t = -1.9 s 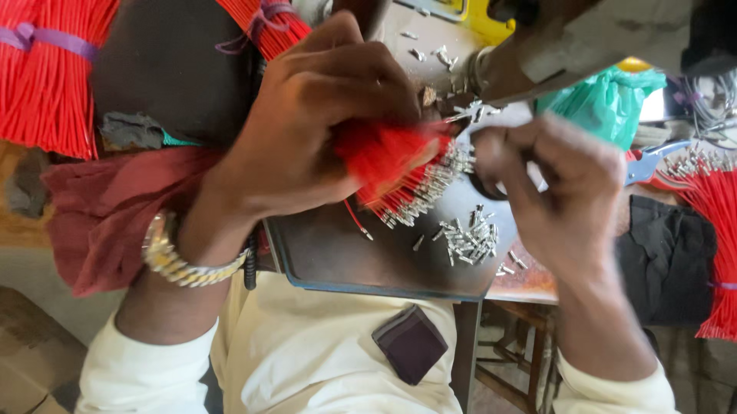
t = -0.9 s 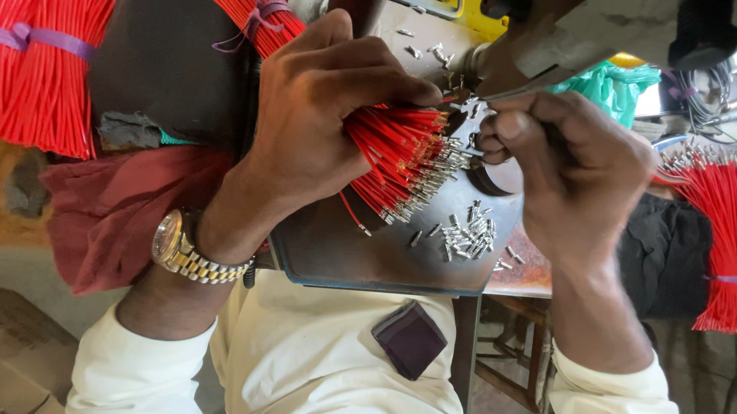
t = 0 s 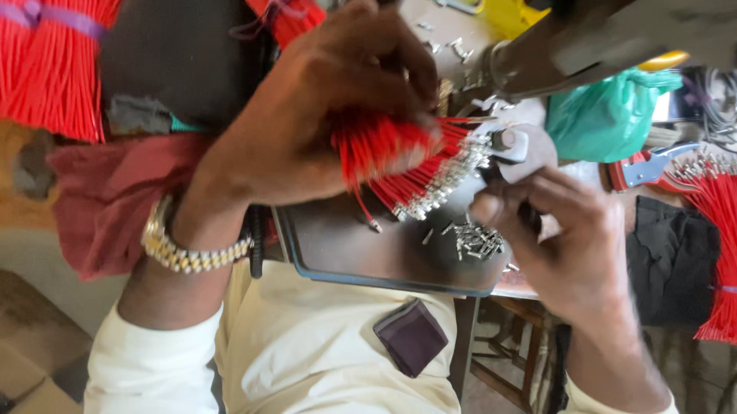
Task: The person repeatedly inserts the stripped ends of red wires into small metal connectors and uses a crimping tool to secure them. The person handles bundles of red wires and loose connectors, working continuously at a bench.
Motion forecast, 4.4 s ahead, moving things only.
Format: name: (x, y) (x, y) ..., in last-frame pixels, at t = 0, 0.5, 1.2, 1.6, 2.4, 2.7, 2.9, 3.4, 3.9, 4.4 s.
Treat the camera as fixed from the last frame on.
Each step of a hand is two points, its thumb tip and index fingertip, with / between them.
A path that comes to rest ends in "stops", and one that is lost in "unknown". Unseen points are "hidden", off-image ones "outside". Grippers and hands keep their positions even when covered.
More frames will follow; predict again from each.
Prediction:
bundle of red wires with metal connectors: (389, 152) (406, 139) (411, 137) (416, 140) (405, 133) (410, 139) (411, 139) (418, 140) (401, 134) (398, 135)
left hand: (419, 149)/(421, 132) (423, 98)/(420, 91) (430, 94)/(454, 77) (415, 100)/(451, 74) (401, 94)/(426, 76) (397, 96)/(428, 79) (420, 99)/(447, 82) (414, 101)/(451, 74) (409, 98)/(425, 80) (379, 95)/(395, 83)
right hand: (477, 199)/(487, 192) (463, 225)/(464, 211) (506, 101)/(520, 108) (497, 100)/(508, 106) (474, 217)/(470, 208) (524, 135)/(535, 121) (508, 103)/(520, 108) (495, 99)/(506, 113) (498, 205)/(511, 188) (482, 197)/(482, 186)

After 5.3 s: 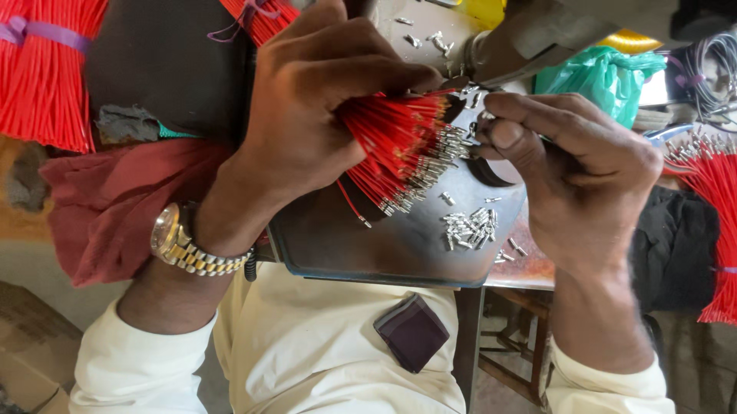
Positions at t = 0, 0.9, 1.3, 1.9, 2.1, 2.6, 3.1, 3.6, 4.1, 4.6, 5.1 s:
bundle of red wires with metal connectors: (389, 135) (390, 137) (383, 128) (391, 136) (399, 135) (386, 141) (392, 114) (387, 116) stops
left hand: (400, 94)/(420, 79) (395, 111)/(419, 99) (394, 79)/(399, 64) (401, 93)/(423, 77) (393, 93)/(424, 71) (377, 143)/(410, 89) (404, 73)/(411, 48) (400, 85)/(406, 63) (393, 87)/(401, 65) (383, 88)/(403, 68) (389, 88)/(392, 60)
right hand: (505, 122)/(510, 108) (478, 115)/(480, 118) (459, 188)/(463, 177) (494, 98)/(498, 96) (476, 86)/(485, 91) (494, 148)/(494, 151) (461, 174)/(483, 178) (451, 174)/(466, 161) (456, 213)/(455, 167) (452, 192)/(462, 174) (508, 142)/(523, 122)

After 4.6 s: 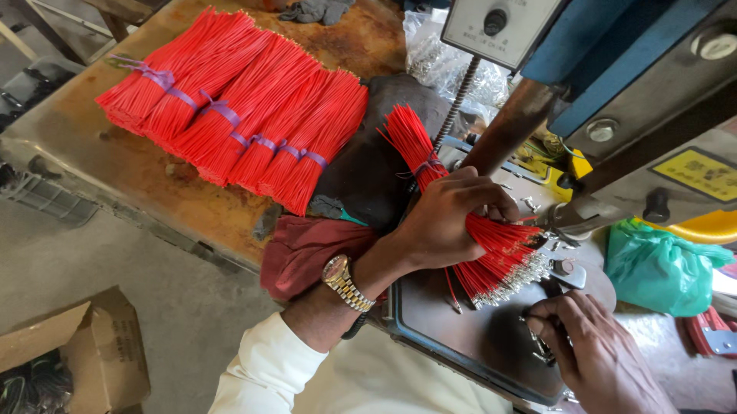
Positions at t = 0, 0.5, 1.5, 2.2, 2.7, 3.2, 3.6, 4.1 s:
left hand: (492, 229)/(510, 220) (496, 229)/(503, 214) (485, 238)/(531, 226) (487, 240)/(531, 222) (509, 243)/(520, 222) (489, 230)/(512, 219) (485, 229)/(514, 221) (502, 234)/(530, 226)
right hand: (531, 325)/(542, 312) (586, 291)/(599, 278) (556, 250)/(560, 246) (555, 247)/(570, 258) (557, 344)/(544, 323) (561, 332)/(562, 319) (589, 273)/(586, 264) (560, 248)/(571, 263)

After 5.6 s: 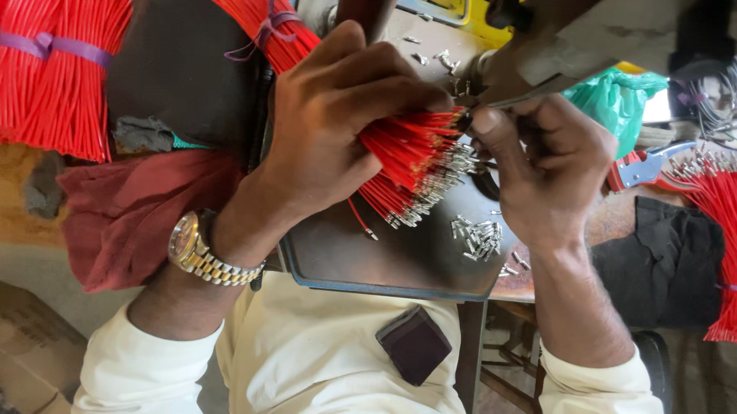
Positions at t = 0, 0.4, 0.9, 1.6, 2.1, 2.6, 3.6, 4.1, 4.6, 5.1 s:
left hand: (403, 112)/(436, 95) (408, 121)/(443, 90) (399, 99)/(413, 79) (419, 104)/(436, 90) (411, 114)/(443, 86) (395, 108)/(416, 85) (396, 105)/(434, 87) (409, 127)/(440, 105) (391, 105)/(399, 94) (397, 105)/(433, 90)
right hand: (481, 109)/(492, 116) (486, 108)/(495, 121) (464, 218)/(464, 204) (482, 106)/(494, 115) (490, 113)/(500, 119) (458, 227)/(461, 214) (483, 107)/(493, 114) (485, 133)/(491, 143) (480, 206)/(477, 199) (487, 101)/(499, 110)

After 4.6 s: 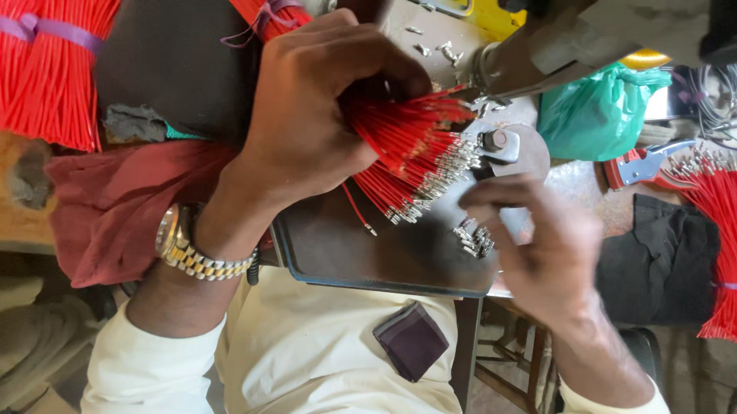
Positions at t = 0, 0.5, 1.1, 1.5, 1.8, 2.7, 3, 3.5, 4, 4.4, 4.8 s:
left hand: (393, 98)/(402, 88) (400, 99)/(437, 84) (414, 120)/(447, 94) (410, 100)/(426, 77) (383, 94)/(388, 92) (405, 106)/(440, 85) (407, 110)/(445, 86) (423, 94)/(417, 72) (398, 100)/(429, 84) (402, 105)/(432, 87) (405, 132)/(429, 112)
right hand: (481, 204)/(478, 196) (491, 97)/(503, 106) (492, 110)/(495, 122) (475, 221)/(493, 209) (465, 213)/(471, 203) (490, 109)/(499, 115) (490, 107)/(496, 111) (481, 208)/(484, 194) (507, 126)/(507, 114) (492, 107)/(503, 117) (492, 134)/(494, 144)

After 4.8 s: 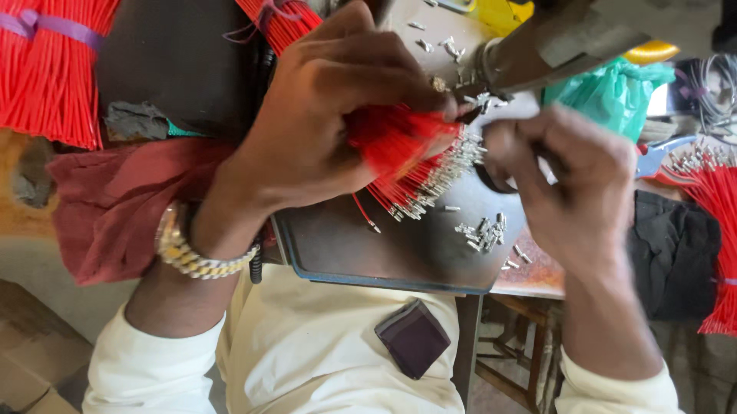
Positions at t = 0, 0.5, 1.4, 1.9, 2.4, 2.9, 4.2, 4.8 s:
left hand: (409, 129)/(434, 108) (388, 94)/(404, 86) (404, 101)/(447, 75) (425, 117)/(427, 87) (385, 99)/(410, 78) (378, 98)/(407, 88) (400, 96)/(439, 76) (409, 124)/(437, 93)
right hand: (496, 130)/(498, 141) (525, 150)/(527, 146) (493, 109)/(514, 120) (481, 224)/(475, 213) (468, 219)/(468, 201) (558, 166)/(558, 166) (499, 100)/(504, 106) (502, 116)/(502, 134)

